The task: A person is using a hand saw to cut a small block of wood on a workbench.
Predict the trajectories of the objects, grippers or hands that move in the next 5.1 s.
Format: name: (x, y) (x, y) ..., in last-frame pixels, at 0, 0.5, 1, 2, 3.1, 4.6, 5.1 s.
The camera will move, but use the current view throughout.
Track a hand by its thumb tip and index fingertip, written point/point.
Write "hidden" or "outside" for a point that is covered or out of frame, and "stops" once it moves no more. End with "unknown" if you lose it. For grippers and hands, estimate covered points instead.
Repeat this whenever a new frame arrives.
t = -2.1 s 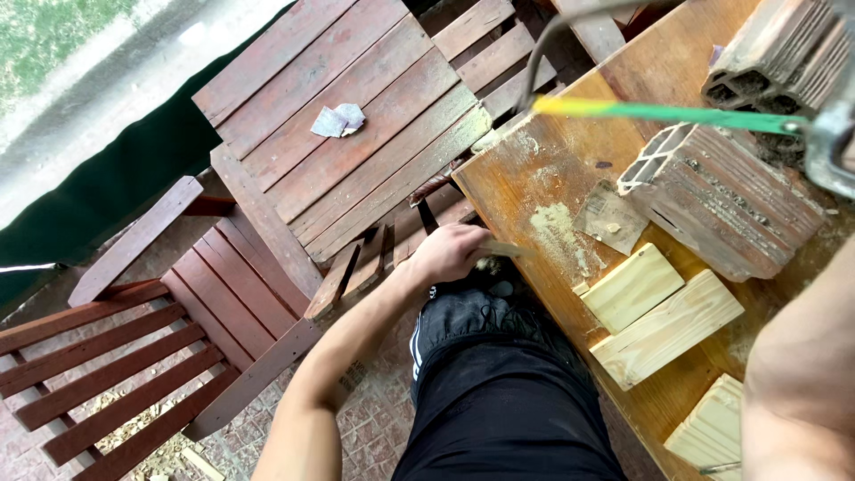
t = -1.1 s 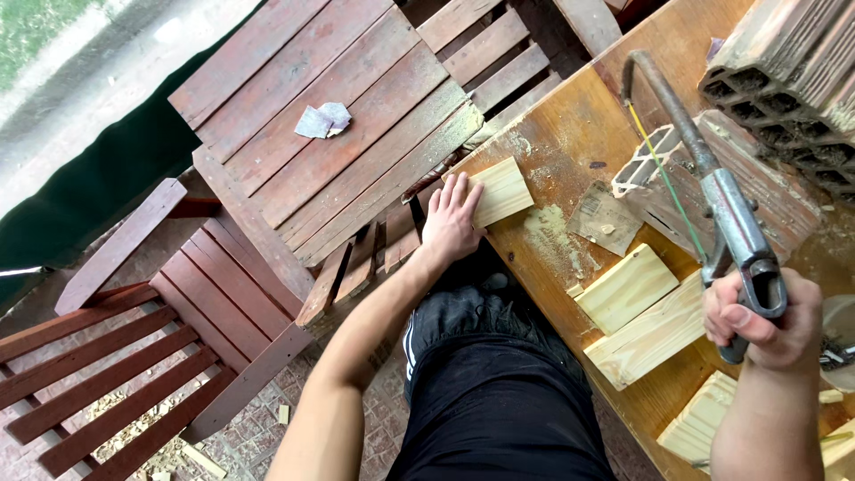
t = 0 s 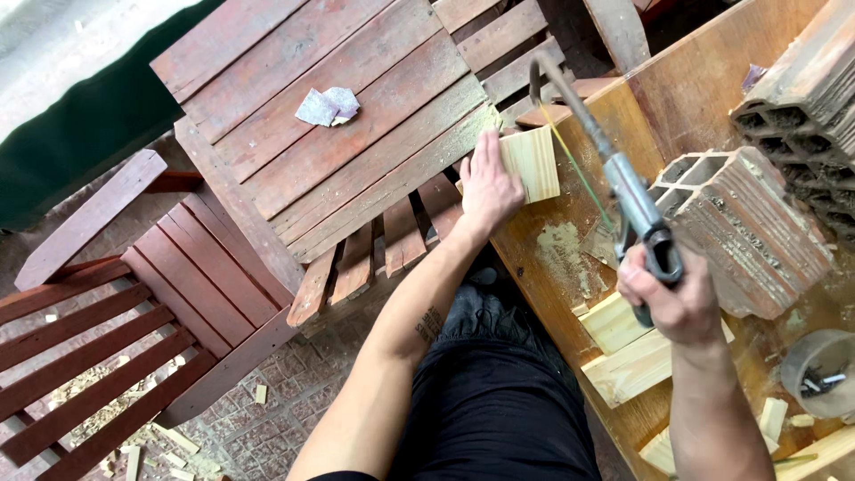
metal hacksaw with green-yellow blade: (612, 160) (568, 136) (588, 152) (581, 168) (572, 153) (547, 112) (551, 109)
small square pine block: (528, 166) (537, 157) (537, 156) (537, 160) (540, 157) (536, 150) (540, 150)
left hand: (514, 175)/(492, 128) (526, 171)/(504, 132) (529, 167)/(507, 130) (504, 143)/(492, 135) (513, 135)/(508, 145) (520, 137)/(510, 148) (513, 137)/(515, 153)
right hand: (629, 274)/(631, 281) (581, 220)/(592, 236) (606, 247)/(615, 251) (589, 260)/(600, 264) (582, 242)/(585, 243) (548, 189)/(561, 205) (557, 190)/(567, 205)

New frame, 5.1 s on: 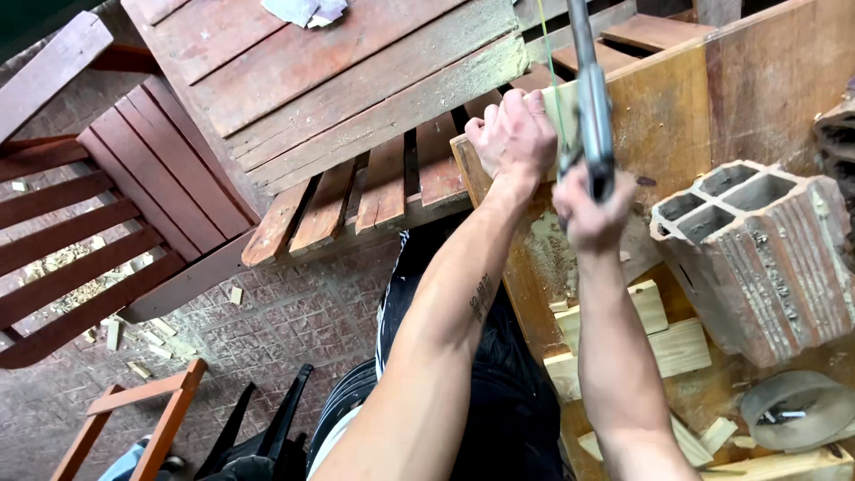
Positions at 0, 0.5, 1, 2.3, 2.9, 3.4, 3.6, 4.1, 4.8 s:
metal hacksaw with green-yellow blade: (588, 73) (587, 79) (618, 11) (599, 13) (586, 23) (628, 99) (578, 29) (580, 9) (574, 25)
left hand: (531, 94)/(529, 113) (537, 85)/(522, 95) (552, 87)/(537, 102) (553, 130)/(544, 107) (578, 169)/(587, 175) (597, 175)/(630, 153) (584, 165)/(576, 175) (594, 176)/(599, 177) (606, 168)/(602, 164)
right hand: (563, 185)/(570, 208) (569, 181)/(571, 212) (575, 124)/(587, 150) (579, 113)/(591, 135) (571, 115)/(577, 149) (616, 212)/(627, 250) (569, 110)/(580, 135) (567, 86)/(578, 114) (570, 112)/(580, 162)

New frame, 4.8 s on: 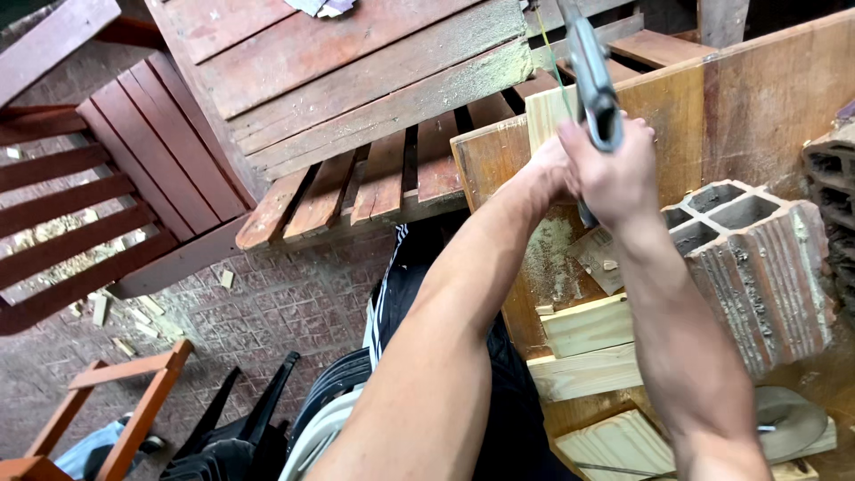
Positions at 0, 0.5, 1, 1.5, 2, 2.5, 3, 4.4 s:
metal hacksaw with green-yellow blade: (581, 37) (584, 28) (598, 78) (583, 23) (634, 49) (657, 89) (612, 152) (576, 218)
small square pine block: (548, 123) (551, 117) (563, 117) (561, 125) (576, 116) (568, 132) (566, 140) (556, 157)
left hand: (603, 179)/(599, 175) (609, 157)/(605, 136) (617, 154)/(650, 136) (630, 157)/(637, 149) (618, 180)/(641, 160) (589, 216)/(615, 204) (553, 112)/(548, 86) (551, 127)/(547, 93)
right hand: (571, 121)/(577, 170) (569, 103)/(581, 137) (577, 179)/(592, 214) (572, 104)/(589, 125) outside/(660, 44) (629, 214)/(632, 226) (565, 268)/(567, 276) (516, 301)/(506, 321)

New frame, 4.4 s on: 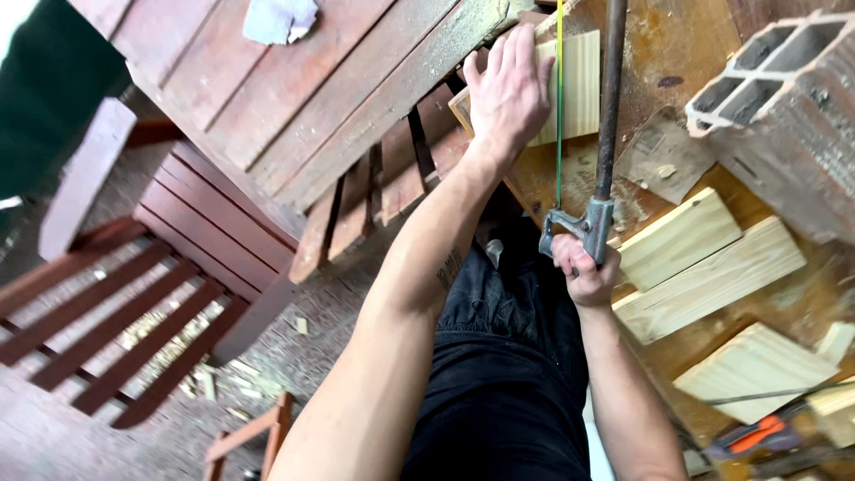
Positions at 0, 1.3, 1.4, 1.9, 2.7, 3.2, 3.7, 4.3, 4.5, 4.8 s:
metal hacksaw with green-yellow blade: (608, 140) (542, 200) (540, 202) (545, 191) (555, 175) (543, 200) (551, 180) (540, 207) (542, 220) (547, 209)
small square pine block: (564, 88) (532, 139) (535, 136) (535, 137) (537, 135) (533, 132) (537, 136) (533, 136) (534, 131) (536, 124)
left hand: (547, 59)/(531, 28) (530, 97)/(515, 50) (530, 99)/(515, 52) (529, 95)/(515, 45) (528, 97)/(516, 66) (526, 97)/(512, 59) (529, 98)/(515, 71) (526, 98)/(517, 73) unknown
right hand: (574, 250)/(571, 275) (496, 282)/(493, 298) (495, 284)/(492, 300) (494, 274)/(489, 291) (506, 250)/(502, 273) (490, 290)/(483, 304) (501, 253)/(497, 276) (485, 290)/(485, 304) (489, 300)/(485, 311) (492, 299)/(486, 314)

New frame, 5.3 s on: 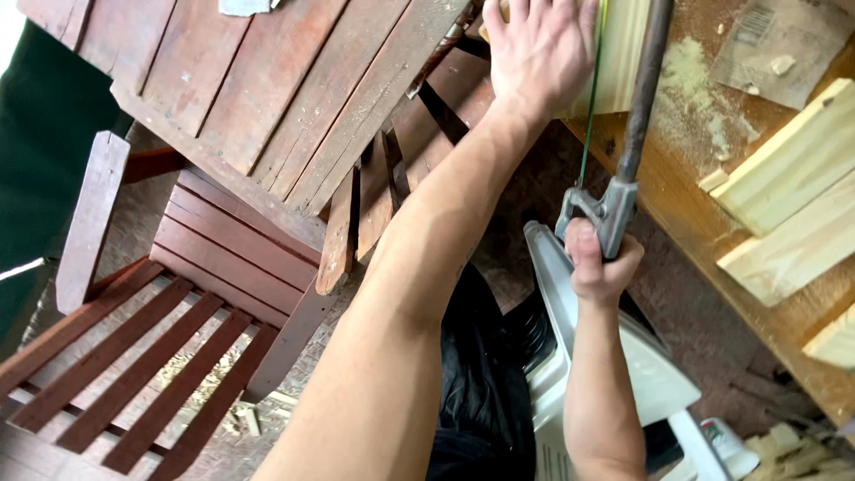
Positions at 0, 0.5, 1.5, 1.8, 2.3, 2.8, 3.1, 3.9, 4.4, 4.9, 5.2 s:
metal hacksaw with green-yellow blade: (639, 120) (628, 163) (635, 142) (618, 198) (647, 117) (658, 108) (627, 192) (620, 184) (658, 111) (643, 119) (633, 187)
small square pine block: (608, 59) (600, 57) (606, 69) (608, 73) (612, 74) (615, 77) (608, 77) (606, 77) (614, 67) stops
right hand: (582, 249)/(581, 267) (581, 292)/(574, 315) (585, 243)/(575, 272) (570, 320)/(563, 333) (590, 234)/(578, 261) (597, 227)/(586, 257) (568, 322)/(561, 342) (560, 310)/(554, 325) (599, 220)/(595, 232) (585, 224)/(572, 254) (571, 313)/(562, 331)

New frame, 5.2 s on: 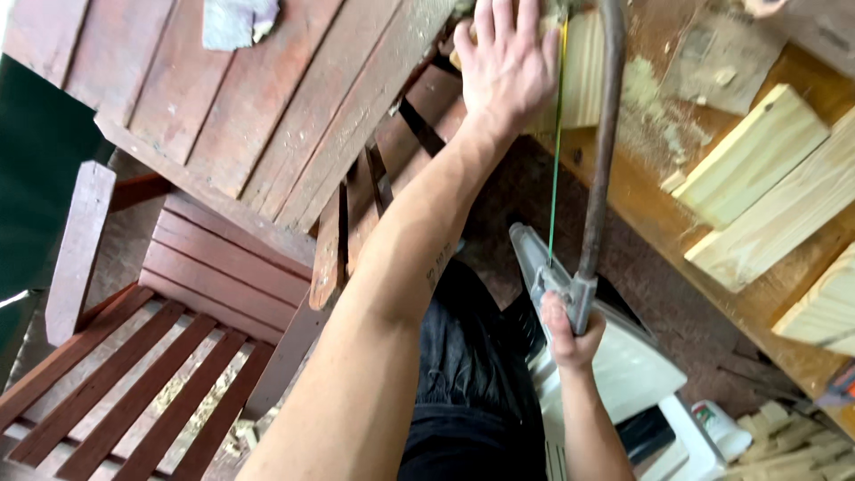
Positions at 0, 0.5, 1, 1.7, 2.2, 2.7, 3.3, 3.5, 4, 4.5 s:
metal hacksaw with green-yellow blade: (601, 180) (601, 171) (615, 98) (603, 115) (595, 150) (599, 193) (598, 170) (595, 106) (596, 101) (610, 104)
small square pine block: (569, 72) (570, 80) (577, 83) (574, 87) (572, 80) (572, 68) (571, 54) (565, 59) (571, 65) (573, 70)
left hand: (558, 35)/outside (558, 37)/outside (562, 38)/outside (566, 42)/outside (557, 38)/(533, 16) unknown
right hand: (553, 304)/(547, 322) (556, 288)/(552, 304) (566, 188)/(562, 226) (554, 208)/(546, 242) (544, 262)/(540, 282) (557, 311)/(551, 330) (551, 296)/(545, 311) (548, 231)/(541, 256) (549, 229)/(542, 251) (559, 229)/(553, 257)

